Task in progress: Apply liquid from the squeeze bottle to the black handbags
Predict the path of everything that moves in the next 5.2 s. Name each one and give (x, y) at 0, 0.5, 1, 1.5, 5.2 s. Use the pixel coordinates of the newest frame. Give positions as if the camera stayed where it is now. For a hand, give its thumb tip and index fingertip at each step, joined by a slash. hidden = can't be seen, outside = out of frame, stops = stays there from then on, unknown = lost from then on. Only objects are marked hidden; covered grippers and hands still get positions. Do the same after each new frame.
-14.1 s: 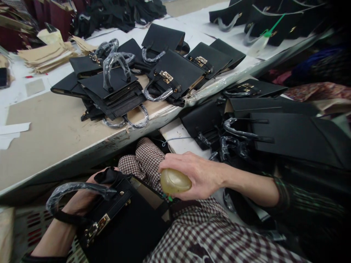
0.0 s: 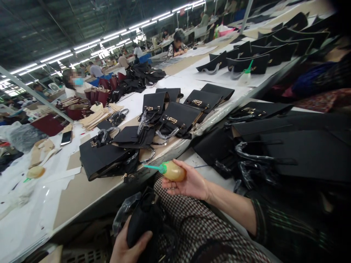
yellow squeeze bottle with green nozzle: (173, 172) (196, 203) (188, 206) (182, 213) (173, 250)
black handbag with gold clasp: (144, 223) (148, 227) (152, 232) (158, 238) hidden
right hand: (173, 161)/(162, 175) (191, 186)/(184, 202) (185, 188)/(177, 208) (178, 196)/(171, 205) outside/(159, 225)

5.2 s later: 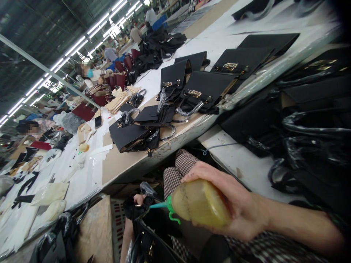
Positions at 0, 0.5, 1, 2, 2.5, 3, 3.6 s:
yellow squeeze bottle with green nozzle: (199, 203) (203, 194) (203, 188) (198, 163) (200, 163) (201, 165) (211, 174)
black handbag with gold clasp: hidden hidden (168, 224) (179, 211) (179, 213) (180, 214) (182, 217)
right hand: (199, 229)/(185, 182) (200, 218)/(192, 174) (203, 203)/(191, 167) (194, 173)/(190, 155) (196, 175)/(191, 153) (197, 176)/(191, 155) (207, 186)/(199, 167)

